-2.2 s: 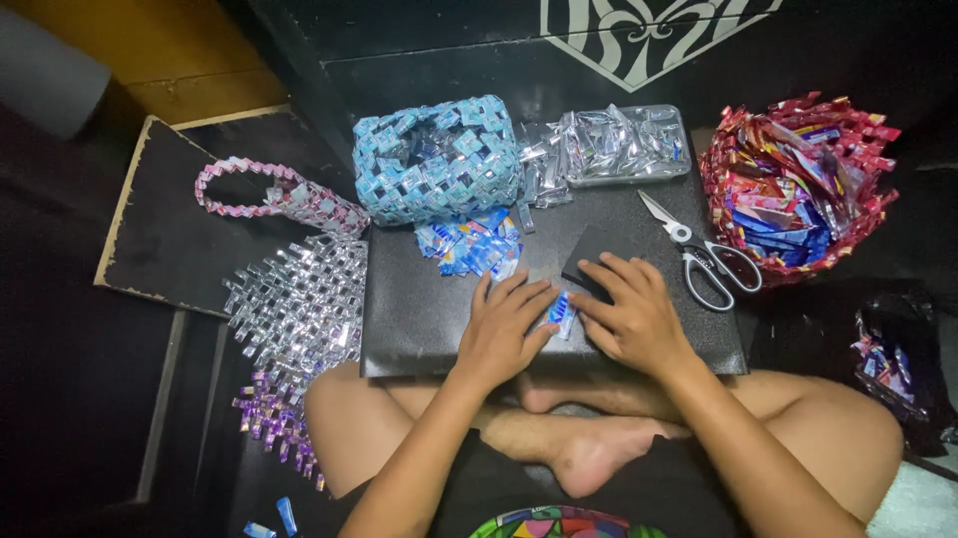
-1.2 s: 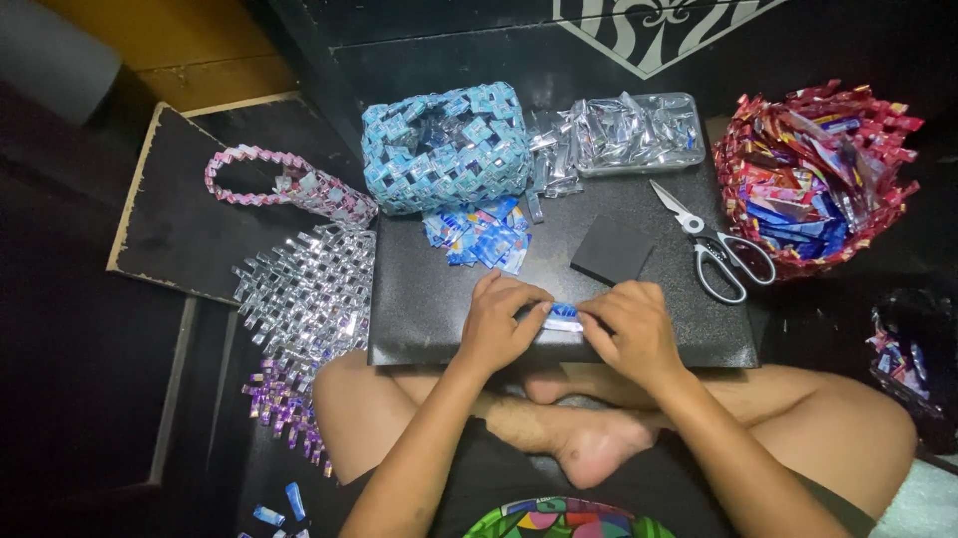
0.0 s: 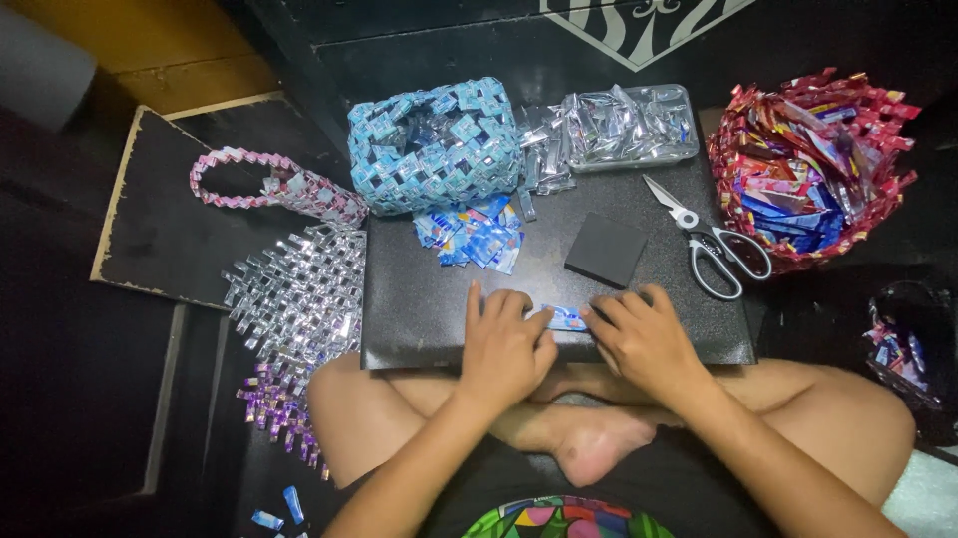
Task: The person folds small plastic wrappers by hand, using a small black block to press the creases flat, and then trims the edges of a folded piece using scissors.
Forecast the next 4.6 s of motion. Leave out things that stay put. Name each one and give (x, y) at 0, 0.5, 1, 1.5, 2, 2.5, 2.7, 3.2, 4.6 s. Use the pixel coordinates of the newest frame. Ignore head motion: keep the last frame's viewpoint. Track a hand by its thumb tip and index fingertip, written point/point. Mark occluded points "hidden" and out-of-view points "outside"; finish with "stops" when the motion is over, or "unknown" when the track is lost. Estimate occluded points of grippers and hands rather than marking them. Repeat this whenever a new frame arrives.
small black square block: (606, 250) (606, 250) (606, 250) (606, 250) (606, 250) (604, 252) (609, 269) (600, 296) (596, 285)
left hand: (550, 332)/(549, 315) (562, 308)/(573, 297) (565, 311)/(565, 309) (565, 312)/(572, 298) (562, 306)/(559, 278) (565, 315)/(559, 280) (565, 314)/(560, 280) (565, 315)/(561, 282) (563, 320)/(561, 299)
right hand: (596, 330)/(589, 317) (588, 362)/(574, 336) (591, 363)/(575, 336) (588, 370)/(572, 338) (583, 364)/(565, 326) (589, 287)/(600, 219) (609, 307)/(591, 252) (602, 337)/(584, 304) (593, 329)/(581, 297)

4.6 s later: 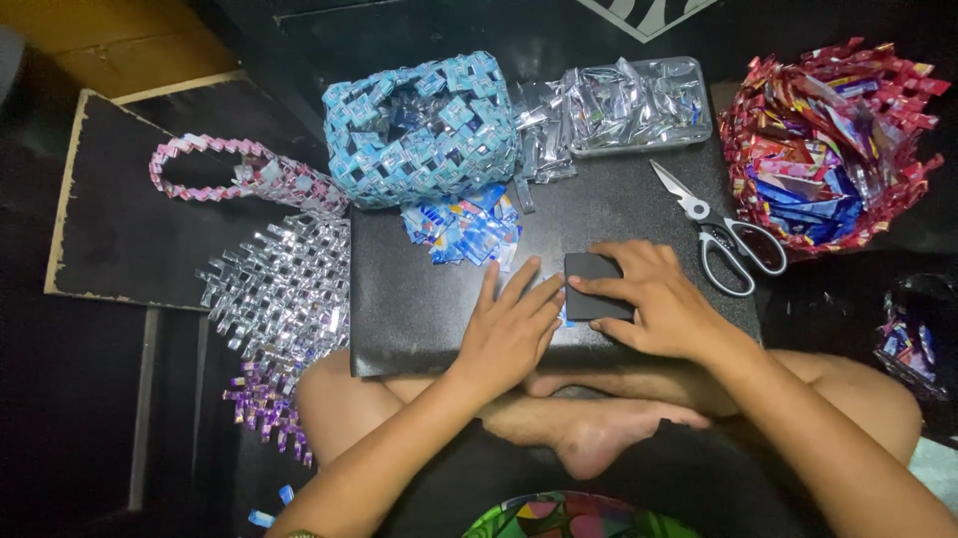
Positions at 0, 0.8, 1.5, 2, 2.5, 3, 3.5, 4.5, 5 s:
small blue and silver plastic wrapper: (563, 311) (562, 313) (563, 307) (562, 305) (565, 304) (565, 306) (566, 305) (573, 329) (570, 338)
small black square block: (599, 285) (600, 303) (602, 307) (598, 279) (603, 269) (603, 283) (636, 276) stops
left hand: (562, 318)/(560, 295) (554, 313)/(559, 297) (556, 315)/(559, 302) (556, 317)/(557, 305) (554, 320)/(559, 304) (551, 322)/(558, 307) (555, 324)/(552, 287) (562, 330)/(556, 334) (564, 346)/(561, 311)
right hand: (595, 326)/(581, 291) (597, 343)/(579, 306) (598, 346)/(581, 310) (595, 317)/(579, 280) (595, 307)/(582, 271) (596, 322)/(580, 282) (617, 306)/(612, 284) (601, 309)/(599, 321) (582, 328)/(607, 298)

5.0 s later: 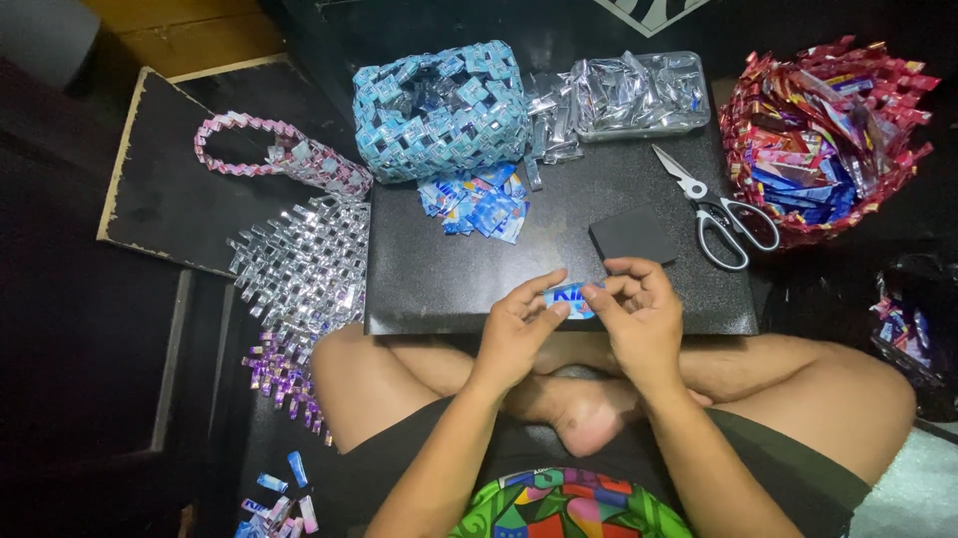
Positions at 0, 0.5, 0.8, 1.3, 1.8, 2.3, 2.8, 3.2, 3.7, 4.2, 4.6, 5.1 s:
small blue and silver plastic wrapper: (572, 300) (556, 305) (562, 305) (571, 313) (577, 327) (562, 335) (578, 334) (578, 355) (579, 363) (569, 370) (575, 361) (583, 360)
left hand: (566, 308)/(565, 277) (572, 310)/(556, 276) (567, 308)/(560, 282) (583, 324)/(566, 298) (564, 311)/(548, 332) (554, 317)/(551, 330) (572, 337)/(565, 348) (570, 350)/(558, 362) (557, 369)/(548, 373) (539, 385)/(542, 376) (552, 382)/(550, 372) (580, 395)/(566, 381)
right hand: (584, 290)/(609, 264) (564, 336)/(579, 293) (576, 319)/(576, 300) (587, 312)/(588, 311) (596, 315)/(588, 313) (573, 324)/(575, 322) (586, 330)/(596, 327) (596, 347)/(584, 307) (614, 365)/(592, 322) (608, 386)/(598, 326) (596, 378)/(606, 320) (587, 345)/(607, 328)

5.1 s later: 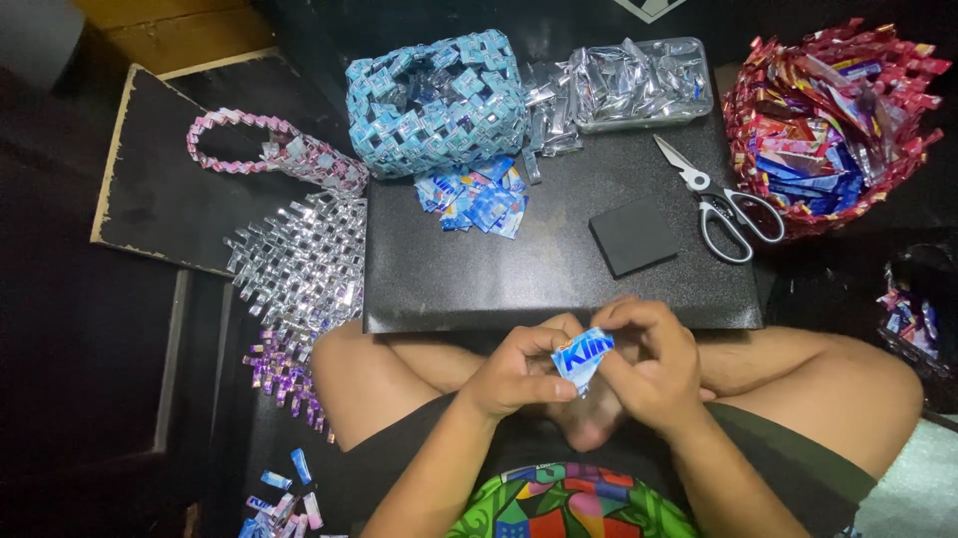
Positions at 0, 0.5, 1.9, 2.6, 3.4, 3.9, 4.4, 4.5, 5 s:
small blue and silver plastic wrapper: (582, 359) (556, 350) (557, 315) (575, 344) (548, 328) (566, 331) (558, 347) (561, 319) (559, 322)
left hand: (579, 395)/(565, 381) (574, 378)/(560, 371) (542, 324)/(549, 299) (549, 322)/(561, 333) (527, 309)/(539, 334) (546, 321)/(558, 324) (537, 322)/(549, 333) (528, 318)/(536, 328) (550, 327)/(548, 333)
right hand: (587, 343)/(607, 326) (558, 355)/(557, 323) (566, 337)/(563, 337) (588, 350)/(585, 348) (561, 336)/(561, 317) (586, 322)/(582, 313) (574, 358)/(570, 339) (575, 334)/(578, 319) (561, 341)/(566, 321)

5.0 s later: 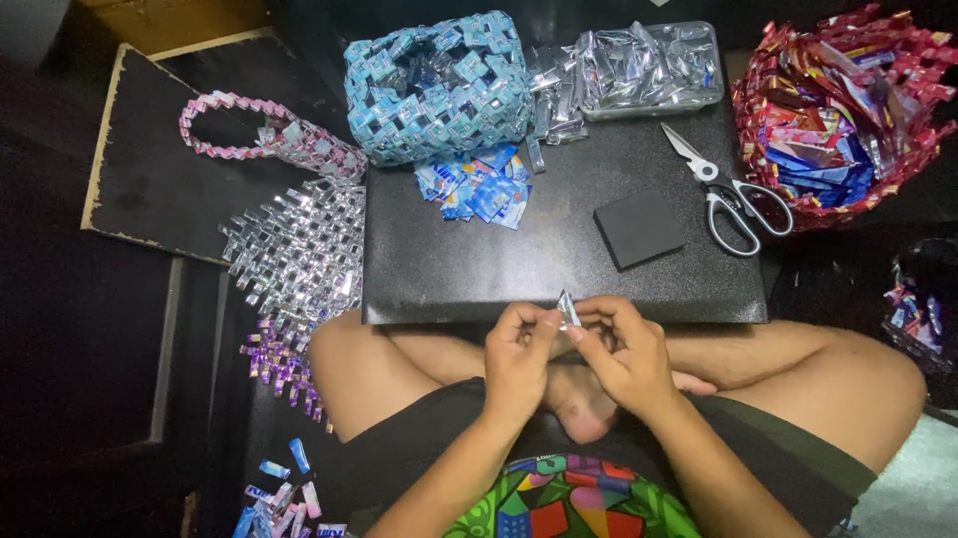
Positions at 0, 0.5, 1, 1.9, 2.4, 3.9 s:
left hand: (558, 316)/(556, 322) (582, 335)/(563, 341) (576, 331)/(558, 317) (547, 312)/(525, 294) (558, 314)/(534, 297) (554, 320)/(527, 316)
right hand: (569, 331)/(575, 310) (597, 307)/(587, 322) (582, 321)/(582, 330) (567, 334)/(572, 325) (560, 323)/(576, 315) (586, 304)/(584, 306)

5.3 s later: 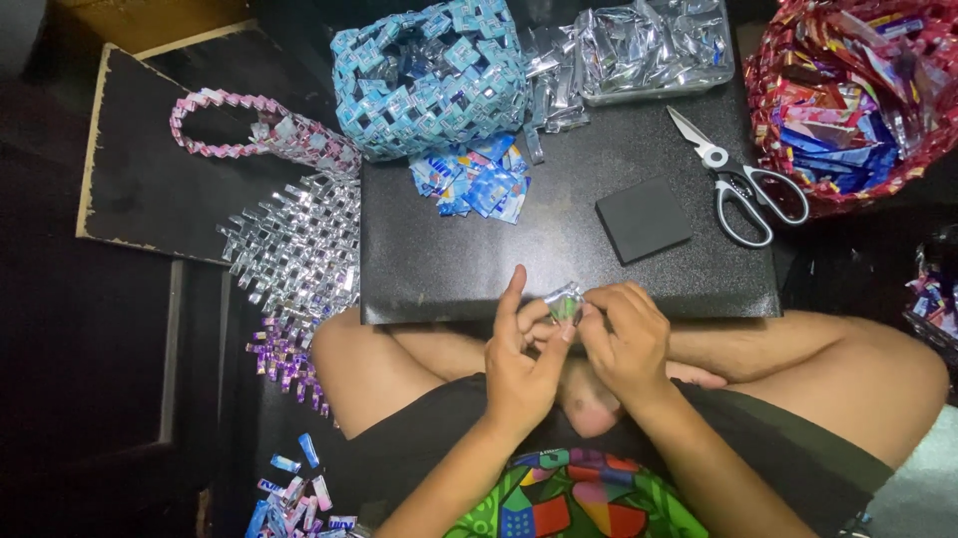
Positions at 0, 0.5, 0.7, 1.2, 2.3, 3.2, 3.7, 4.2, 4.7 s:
left hand: (569, 334)/(517, 273) (555, 332)/(511, 273) (550, 333)/(499, 276) (564, 329)/(539, 286) (545, 310)/(518, 277) (546, 312)/(512, 280) (541, 308)/(508, 277) (572, 326)/(540, 289) (574, 322)/(561, 305)
right hand: (586, 296)/(582, 301) (560, 313)/(574, 319) (568, 302)/(569, 308) (573, 310)/(577, 313) (571, 316)/(573, 323) (566, 316)/(570, 319) (565, 314)/(570, 321) (572, 310)/(576, 316) (578, 316)/(586, 308)

